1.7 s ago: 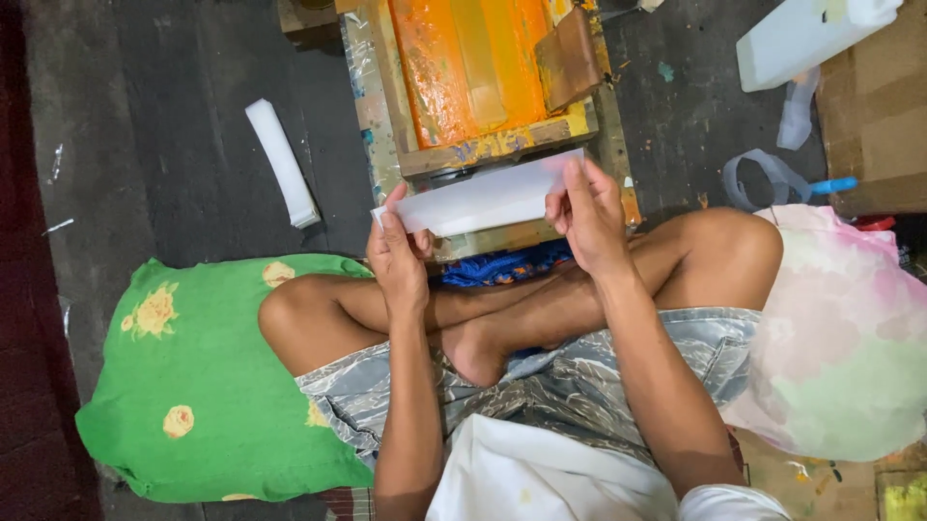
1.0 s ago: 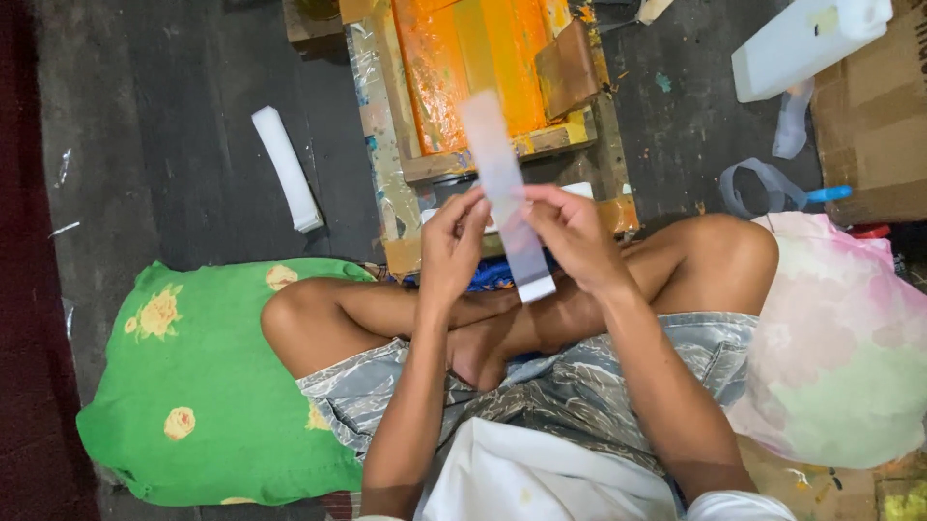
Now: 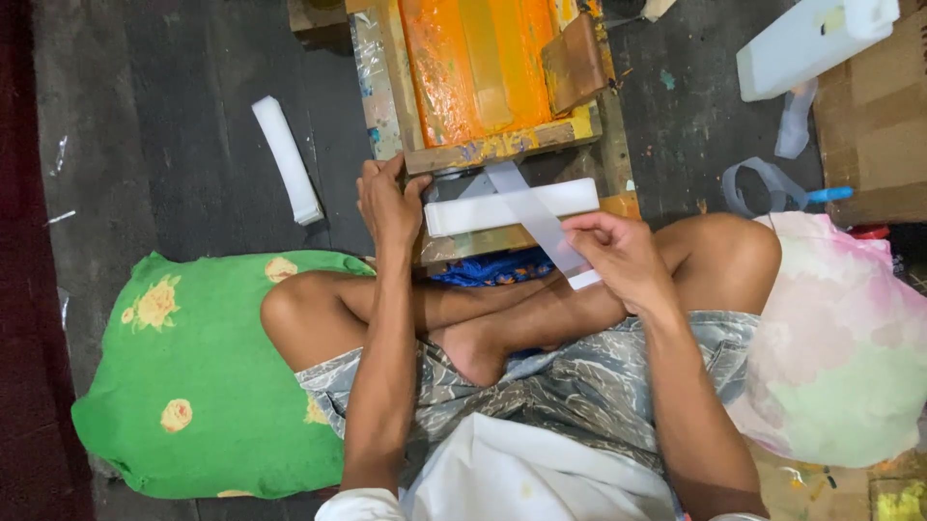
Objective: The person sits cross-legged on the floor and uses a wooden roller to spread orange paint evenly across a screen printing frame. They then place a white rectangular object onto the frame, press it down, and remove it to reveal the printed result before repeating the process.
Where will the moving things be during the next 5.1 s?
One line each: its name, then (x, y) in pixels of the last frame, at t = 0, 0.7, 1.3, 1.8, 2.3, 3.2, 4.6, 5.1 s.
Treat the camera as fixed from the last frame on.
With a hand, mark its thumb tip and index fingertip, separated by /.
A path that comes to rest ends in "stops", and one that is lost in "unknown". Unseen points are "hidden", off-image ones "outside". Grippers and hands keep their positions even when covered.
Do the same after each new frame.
wooden screen printing frame with orange paint: (485, 51) outside outside (488, 61) (487, 66) (483, 43) stops
wooden squeegee: (574, 62) (574, 62) (574, 62) (574, 62) (574, 62) (574, 62) (574, 62) (517, 2)
translucent plastic strip: (539, 220) (491, 90) (491, 86) hidden hidden hidden hidden hidden
left hand: (425, 177)/(405, 154) (365, 33)/(344, 20) (370, 32)/(348, 20) (422, 166)/(400, 145) (426, 177)/(401, 155) (460, 225)/(447, 177) (389, 140)/(391, 132) (377, 33)/(377, 23)
right hand: (571, 235)/(564, 224) (513, 171)/(507, 151) (517, 173)/(506, 154) (577, 203)/(556, 195) (588, 200)/(568, 184) (576, 208)/(560, 167) (609, 119)/(628, 86) (535, 33)/(538, 6)

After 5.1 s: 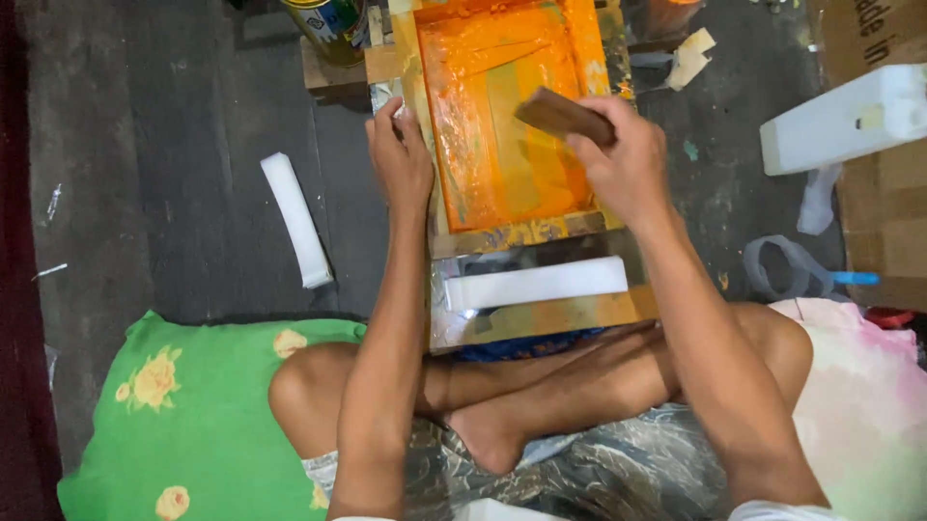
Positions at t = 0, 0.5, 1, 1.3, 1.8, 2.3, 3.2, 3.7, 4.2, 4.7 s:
wooden squeegee: (565, 117) (510, 72) (527, 198) (536, 222) (515, 112) (506, 86) (528, 214) (513, 102) (513, 94) (532, 215)
left hand: (403, 115)/(403, 100) (409, 101)/(401, 80) (485, 203)/(489, 155) (487, 225)/(492, 183) (481, 149)/(461, 94) (454, 105)/(476, 83) (485, 224)/(488, 185) (465, 138)/(463, 85) (457, 112)/(480, 93) (484, 216)/(491, 188)
right hand: (575, 134)/(579, 106) (515, 85)/(510, 57) (536, 208)/(524, 186) (546, 230)/(532, 193) (536, 138)/(535, 71) (535, 93)/(527, 73) (561, 221)/(546, 182) (541, 123)/(544, 65) (544, 103)/(531, 80) (565, 211)/(552, 190)

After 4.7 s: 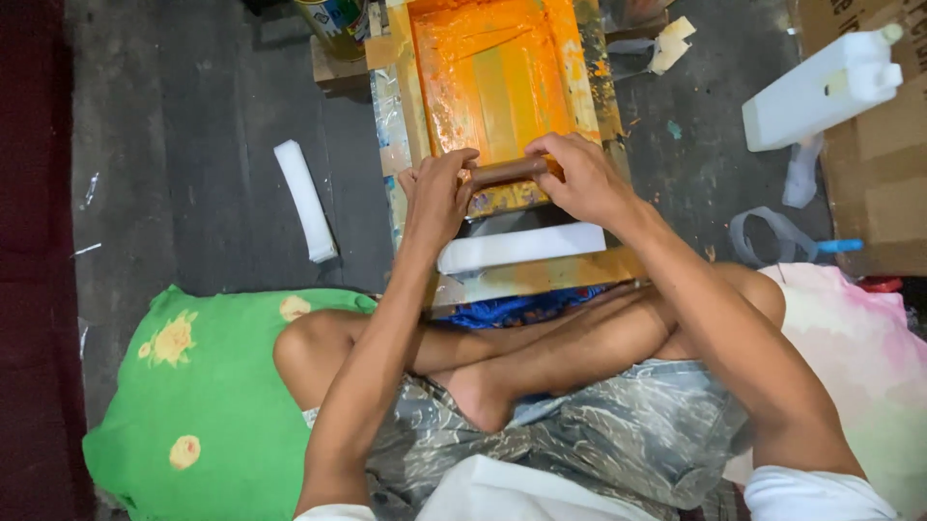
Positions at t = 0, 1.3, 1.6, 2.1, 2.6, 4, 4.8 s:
wooden squeegee: (508, 172) (492, 76) (501, 133) (502, 164) (504, 164) (497, 122) (498, 113)
left hand: (470, 183)/(475, 156) (445, 88)/(462, 68) (462, 149)/(468, 119) (479, 187)/(470, 159) (482, 186)/(468, 159) (470, 147)/(461, 131) (460, 127)/(464, 116)
right hand: (542, 174)/(529, 154) (522, 78)/(508, 60) (532, 125)/(515, 115) (531, 181)/(531, 145) (524, 177)/(535, 147) (519, 144)/(532, 120) (530, 120)/(523, 97)

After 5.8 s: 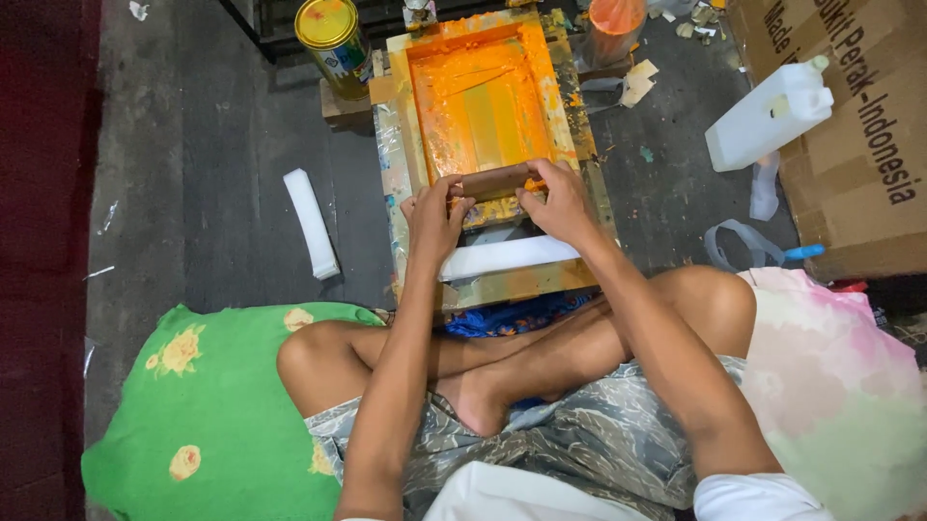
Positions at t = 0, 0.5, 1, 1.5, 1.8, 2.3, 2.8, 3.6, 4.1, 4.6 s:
wooden squeegee: (494, 182) (493, 179) (482, 123) (473, 71) (483, 117) (496, 181) (478, 127) (478, 100) (494, 177) (479, 126)
left hand: (471, 201)/(462, 180) (471, 200)/(461, 179) (463, 167)/(455, 146) (449, 115)/(451, 100) (452, 158)/(456, 141) (461, 206)/(466, 180) (465, 177)/(453, 141) (451, 147)/(453, 128) (462, 205)/(465, 183) (462, 177)/(449, 135)
right hand: (518, 193)/(523, 175) (518, 193)/(524, 173) (512, 157)/(512, 115) (506, 104)/(493, 90) (514, 146)/(502, 135) (528, 194)/(513, 170) (509, 165)/(508, 113) (512, 127)/(497, 118) (524, 189)/(511, 175) (509, 159)/(503, 108)

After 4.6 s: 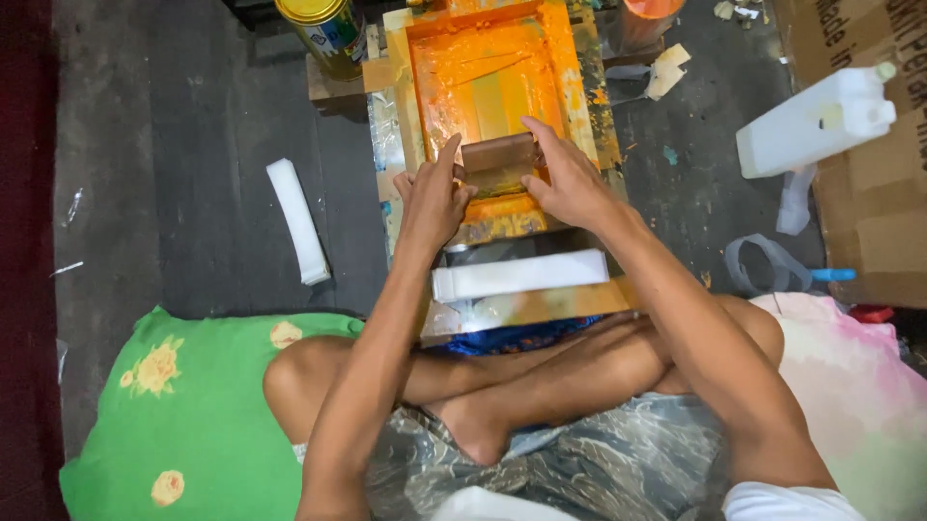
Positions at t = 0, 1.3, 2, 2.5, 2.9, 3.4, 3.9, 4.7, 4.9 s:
wooden screen printing frame with orange paint: (492, 110) (492, 110) (492, 110) (492, 110) (493, 108) (503, 46) (501, 44) (503, 53) (497, 87)
wooden squeegee: (498, 156) (514, 193) (580, 153) (591, 157) stops
translucent plastic strip: hidden hidden hidden hidden hidden (498, 171) (491, 164) (479, 202) (543, 248)
left hand: (469, 190)/(456, 141) (488, 213)/(457, 172) (462, 196)/(425, 165) (464, 229)/(413, 178) (440, 242)/(394, 176) (395, 131)/(315, 63) (394, 124)/(313, 57) (402, 148)/(329, 78) (427, 211)/(356, 140)
right hand: (526, 177)/(522, 116) (536, 207)/(532, 190) (575, 184)/(596, 188) (584, 213)/(607, 201) (549, 256)/(548, 252) (515, 238)/(513, 220) (524, 236)/(514, 232) (535, 247)/(527, 249) (619, 237)/(602, 229)

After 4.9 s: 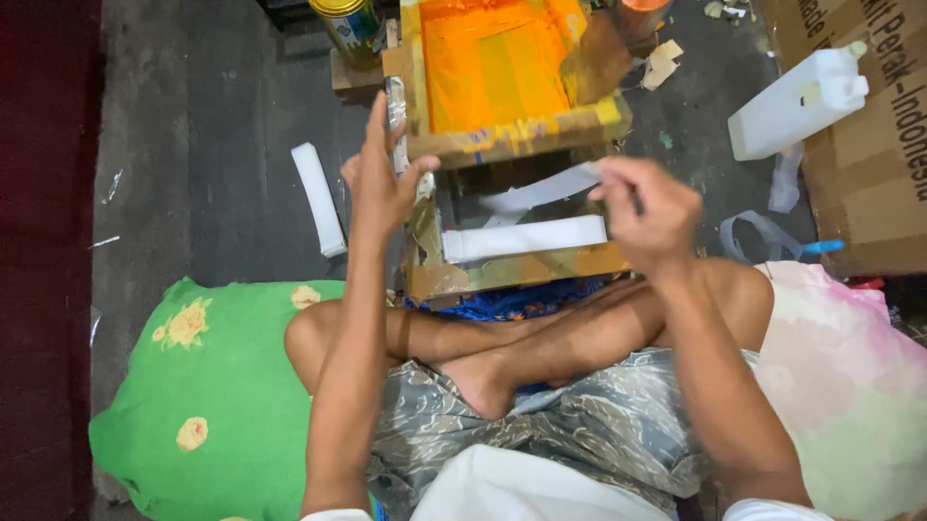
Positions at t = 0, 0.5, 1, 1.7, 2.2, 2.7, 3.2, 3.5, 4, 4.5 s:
wooden screen printing frame with orange paint: (503, 65) (500, 92) (507, 104) stops
translucent plastic strip: (542, 190) (448, 143) (217, 107) (274, 189) hidden hidden hidden hidden hidden hidden
left hand: (439, 161)/(378, 99) (438, 215)/(397, 163) (288, 216)/(290, 213) (303, 209)/(309, 208) (302, 196)/(299, 192) (314, 201)/(304, 189) (300, 195)/(291, 187) (375, 191)/(371, 179) (503, 247)/(499, 229) (506, 240)/(516, 237)
right hand: (610, 176)/(595, 169) (508, 104)/(503, 88) (249, 97)/(237, 100) (322, 244)/(316, 240) (330, 194)/(332, 175) (321, 195)/(323, 175) (332, 181)/(329, 161) (438, 187)/(431, 161) (562, 235)/(568, 212) (565, 239)/(585, 199)

